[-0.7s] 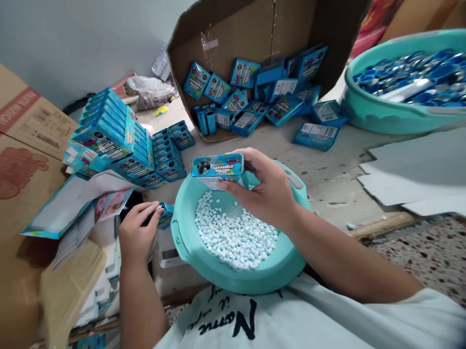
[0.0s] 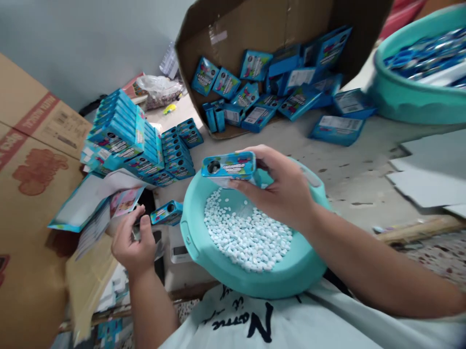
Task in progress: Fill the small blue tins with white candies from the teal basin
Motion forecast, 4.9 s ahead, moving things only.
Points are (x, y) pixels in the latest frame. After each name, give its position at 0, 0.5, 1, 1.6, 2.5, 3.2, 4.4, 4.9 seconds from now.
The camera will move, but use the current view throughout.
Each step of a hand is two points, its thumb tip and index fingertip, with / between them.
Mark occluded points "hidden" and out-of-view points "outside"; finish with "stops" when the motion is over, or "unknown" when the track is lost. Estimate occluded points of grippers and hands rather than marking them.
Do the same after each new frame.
small blue candy tin: (229, 169) (227, 166) (227, 167) (259, 169) (258, 183) (145, 206) (160, 215) (160, 215)
small blue candy tin: (167, 213) (167, 213) (167, 213) (161, 197) hidden hidden hidden hidden
small blue candy tin: (337, 128) (337, 128) (337, 128) (337, 128) (337, 128) (337, 128) hidden (307, 147)
left hand: (146, 215)/(143, 206) (122, 226)/(124, 222) (148, 217)/(139, 208) (161, 199)/(155, 187) (229, 153)/(228, 133) (155, 202)/(142, 197) unknown
right hand: (230, 178)/(233, 157) (226, 173)/(230, 154) (227, 175)/(231, 157) (257, 174)/(260, 162) (260, 190)/(259, 175) (327, 128)/(324, 124) unknown

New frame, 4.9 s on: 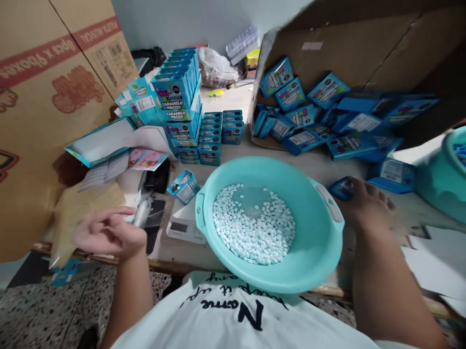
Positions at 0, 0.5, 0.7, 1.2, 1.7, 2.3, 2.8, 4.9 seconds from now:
small blue candy tin: (342, 188) (370, 184) (261, 189) (227, 174) (234, 181) (236, 191) (228, 194) (251, 211)
left hand: (113, 207)/(107, 197) (248, 227)/(230, 178) (265, 214)/(245, 164) (239, 186)/(228, 174) (246, 197)/(225, 177) (239, 209)/(232, 175) (232, 195)/(220, 168) (256, 227)/(256, 202)
right hand: (322, 190)/(340, 177) (345, 202)/(424, 142) (268, 204)/(264, 157) (220, 217)/(221, 217) (227, 237)/(231, 249) (254, 190)/(248, 194) (281, 173)/(277, 171) (287, 175)/(291, 172)

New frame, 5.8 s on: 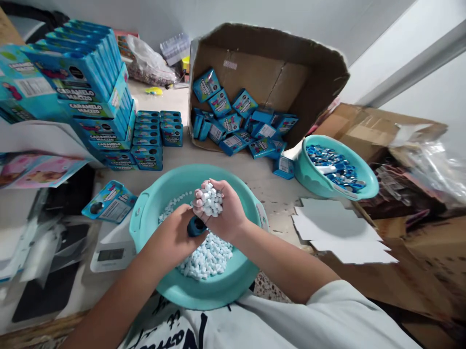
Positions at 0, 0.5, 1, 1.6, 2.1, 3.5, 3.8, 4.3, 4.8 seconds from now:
small blue candy tin: (197, 226) (197, 226) (197, 227) (196, 228) (197, 227) (191, 211) (181, 205) (183, 206) (172, 201)
left hand: (205, 228)/(208, 216) (207, 228)/(211, 214) (206, 229)/(210, 218) (207, 228)/(210, 216) (207, 228)/(210, 217) (199, 215)/(197, 200) (190, 208)/(184, 189) (188, 210)/(184, 190) (183, 203)/(172, 180)
right hand: (205, 180)/(206, 186) (210, 179)/(209, 187) (210, 182)/(210, 191) (213, 183)/(207, 191) (213, 179)/(207, 196) (211, 179)/(197, 186) (212, 228)/(212, 216) (177, 253)/(182, 242) unknown

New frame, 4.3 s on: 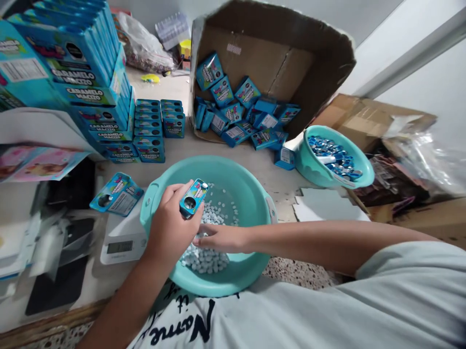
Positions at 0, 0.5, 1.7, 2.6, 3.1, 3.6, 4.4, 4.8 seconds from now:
small blue candy tin: (194, 198) (185, 192) (189, 185) (211, 219) (209, 222) (207, 223) (210, 220) (212, 211)
left hand: (198, 201)/(194, 182) (196, 195)/(184, 171) (197, 190)/(193, 171) (219, 223)/(227, 211) (214, 224)/(222, 217) (215, 220)/(225, 208) (216, 218)/(224, 206) (214, 215)/(221, 202)

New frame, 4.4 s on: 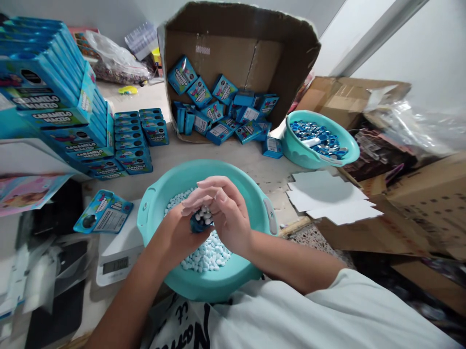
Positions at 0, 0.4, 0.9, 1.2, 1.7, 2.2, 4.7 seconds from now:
small blue candy tin: (200, 222) (201, 213) (190, 207) (188, 207) (188, 209) (190, 197) (219, 185)
left hand: (207, 220)/(213, 206) (204, 217)/(208, 203) (194, 211)/(196, 198) (193, 209)/(194, 197) (194, 209)/(180, 180) (196, 202)/(159, 168) unknown
right hand: (218, 190)/(199, 188) (216, 185)/(205, 185) (199, 195)/(195, 197) (188, 201)/(190, 209) (191, 202)/(180, 193) (192, 203)/(191, 180) (216, 188)/(231, 176)

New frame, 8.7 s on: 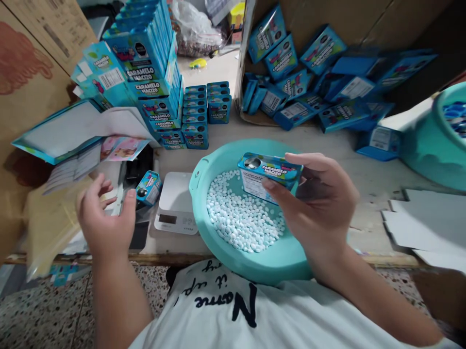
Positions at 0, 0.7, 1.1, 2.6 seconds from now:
small blue candy tin: (149, 188) (148, 188) (138, 180) (173, 183)
left hand: (132, 191)/(102, 172) (154, 196)/(139, 176) (141, 192)/(110, 177) (126, 199)/(121, 193)

